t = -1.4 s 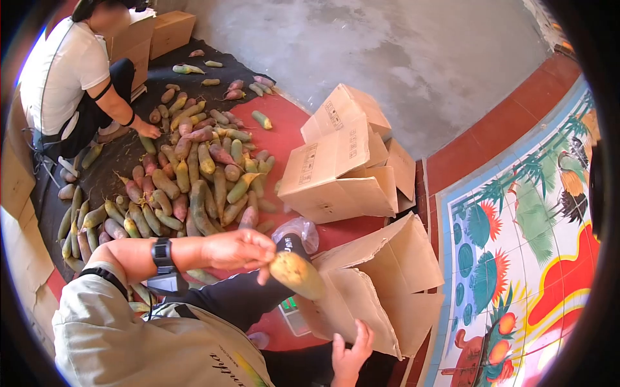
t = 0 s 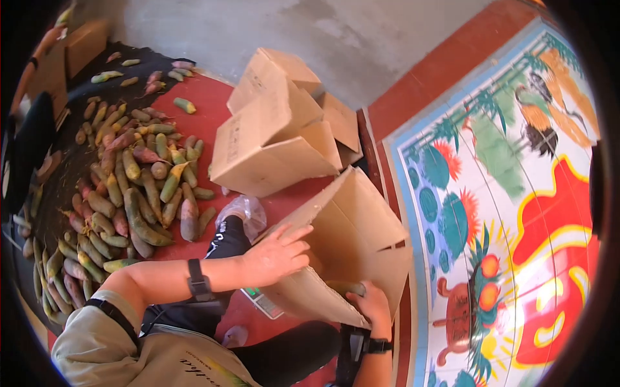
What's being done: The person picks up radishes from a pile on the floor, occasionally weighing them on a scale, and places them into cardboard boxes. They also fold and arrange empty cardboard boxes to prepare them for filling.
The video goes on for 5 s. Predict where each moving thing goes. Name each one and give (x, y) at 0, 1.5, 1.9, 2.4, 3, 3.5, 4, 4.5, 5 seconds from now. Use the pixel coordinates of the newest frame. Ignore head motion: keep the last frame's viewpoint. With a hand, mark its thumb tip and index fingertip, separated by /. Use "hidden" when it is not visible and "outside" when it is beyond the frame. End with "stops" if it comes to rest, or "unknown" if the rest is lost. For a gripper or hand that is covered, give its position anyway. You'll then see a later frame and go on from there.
green radish with long thin root: hidden (79, 262) (79, 262) (79, 262) (79, 262) (79, 262) (91, 275) (101, 281) (110, 283)
open cardboard box: (339, 252) (326, 258) stops
left hand: (291, 269)/(301, 263) (95, 277)/(93, 274) (96, 291)/(91, 284) (91, 285)/(85, 270) (83, 270)/(78, 253) (88, 265)/(81, 251) (90, 273)/(87, 268) (100, 282)/(96, 273) (115, 275)/(112, 275)
right hand: (351, 294)/(363, 285) (344, 319)/(352, 314) (314, 321)/(320, 319) (314, 320)/(319, 318) (314, 321)/(319, 319) (318, 325)/(325, 320) (320, 326)/(323, 323) stops

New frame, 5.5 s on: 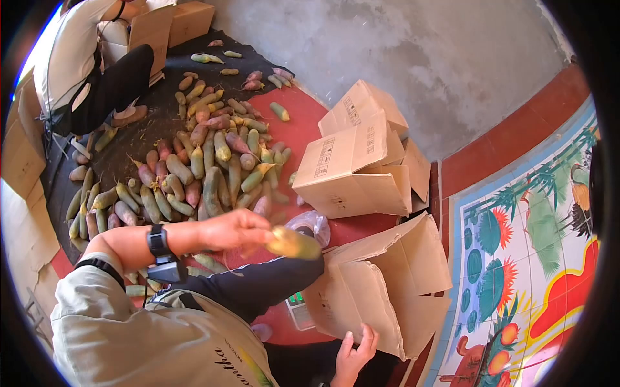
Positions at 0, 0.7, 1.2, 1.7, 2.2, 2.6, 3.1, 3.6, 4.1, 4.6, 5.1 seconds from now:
green radish with long thin root: (294, 243) (418, 320) hidden hidden hidden hidden hidden hidden hidden hidden hidden
left hand: (275, 235)/(262, 250) (253, 232)/(252, 240) (175, 245)/(172, 246) (175, 253)/(174, 253) (190, 270)/(190, 266) (190, 281)/(188, 274) (198, 276)/(193, 272) (186, 213)/(189, 200) (181, 293)/(182, 282) (190, 293)/(181, 285) (219, 233)/(206, 229)
right hand: (350, 335)/(362, 326) (412, 338)/(432, 338) (414, 323)/(416, 323) (404, 327)/(408, 324) (392, 340)/(409, 341) (367, 351)/(385, 353) (365, 347)/(380, 347) (366, 347)/(379, 347) (365, 351)/(376, 351) (364, 350)/(375, 349) (368, 356)/(378, 352)

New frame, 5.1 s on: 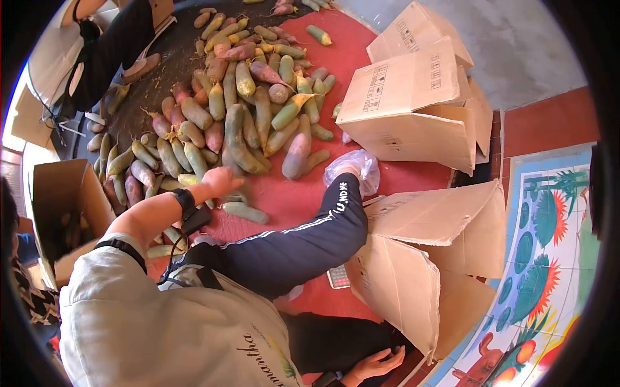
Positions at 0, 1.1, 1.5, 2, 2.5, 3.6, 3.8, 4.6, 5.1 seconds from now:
large green radish with yellow tip: (205, 184) (342, 309) (342, 325) (468, 359) hidden hidden hidden hidden hidden
plump green and yellow radish: hidden hidden hidden hidden hidden hidden hidden (293, 211) (358, 332)
left hand: (242, 185)/(228, 180) (333, 284)/(321, 297) (326, 277)/(317, 298) (294, 226)/(298, 238) (229, 193)/(225, 195) (181, 185)/(187, 153) (177, 187)/(180, 179) (274, 211)/(248, 226) (335, 307)/(305, 324)
right hand: (392, 351)/(404, 348) (344, 351)/(373, 346) (356, 378)/(366, 366) outside (452, 332)/(443, 337) (448, 336)/(442, 336) (446, 337)/(440, 336) (411, 354)/(419, 350) (350, 346)/(385, 334)

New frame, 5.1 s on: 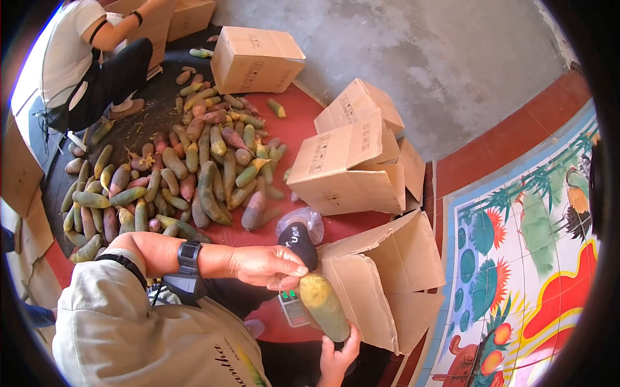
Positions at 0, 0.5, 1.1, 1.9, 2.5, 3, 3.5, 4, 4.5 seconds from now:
plump green and yellow radish: (325, 307) (388, 317) (400, 318) hidden hidden hidden hidden hidden hidden
left hand: (306, 267)/(288, 284) (300, 264)/(293, 280) (208, 239)/(210, 236) (191, 247)/(191, 245) (185, 251)/(189, 247) (185, 244)/(181, 237) (172, 244)/(169, 232) (173, 227)/(174, 216) (163, 216)/(161, 210)
right hand: (321, 336)/(348, 322) (397, 347)/(414, 341) (405, 321)/(412, 317) (394, 327)/(400, 326) (354, 325)/(357, 322) (354, 326)/(355, 324) (351, 323)/(352, 321) stops

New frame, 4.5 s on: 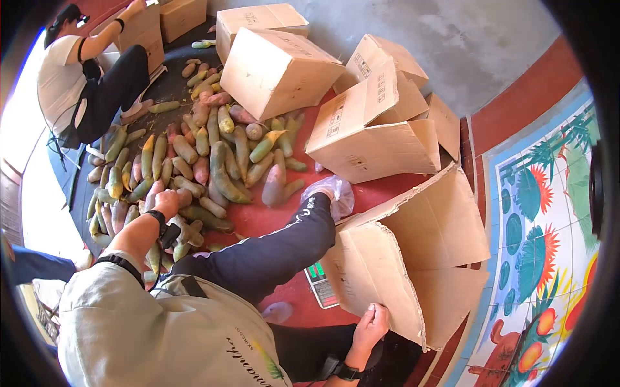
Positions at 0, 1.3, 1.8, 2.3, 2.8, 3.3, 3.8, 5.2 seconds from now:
thick purple-green radish: (179, 198) (312, 310) (448, 306) (434, 297) hidden hidden hidden hidden
short pale green radish: hidden hidden hidden (174, 212) (174, 212) (199, 174) (267, 273) hidden
left hand: (176, 203)/(173, 198) (274, 295)/(303, 278) (208, 226)/(210, 215) (183, 237)/(185, 222) (183, 228)/(182, 208) (205, 195)/(200, 168) (264, 267)/(287, 245) (178, 212)/(176, 193)
right hand: (373, 307)/(374, 306) (318, 342)/(366, 309) (455, 327)/(482, 324) (433, 300)/(446, 291) (439, 300)/(439, 298) (431, 304)/(442, 298) (274, 314)/(310, 278) (442, 307)/(443, 302)

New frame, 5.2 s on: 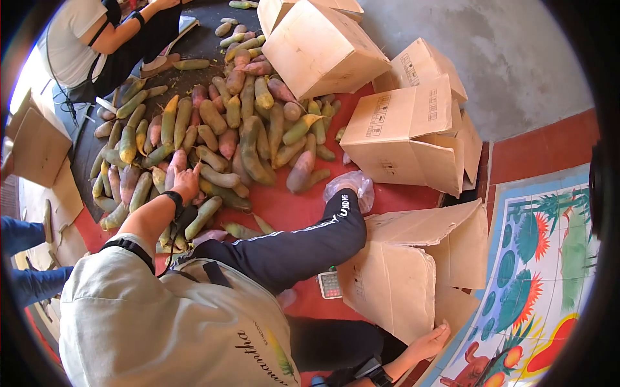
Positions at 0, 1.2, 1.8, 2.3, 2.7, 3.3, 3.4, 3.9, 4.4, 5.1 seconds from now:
long green radish with yellow end: hidden (291, 185) (385, 301) (432, 323) hidden hidden hidden hidden hidden hidden
left hand: (198, 186)/(198, 165) (263, 147)/(267, 153) (341, 236)/(346, 245) (266, 209)/(262, 206) (241, 207)/(237, 207) (213, 203)/(211, 196) (206, 202)/(204, 194) (205, 200)/(204, 193) (224, 193)/(232, 178) (221, 199)/(230, 188)
right hand: (445, 326)/(445, 321) (411, 320)/(423, 311) (381, 330)/(412, 322) (437, 334)/(444, 331) (432, 329)/(432, 328) stops

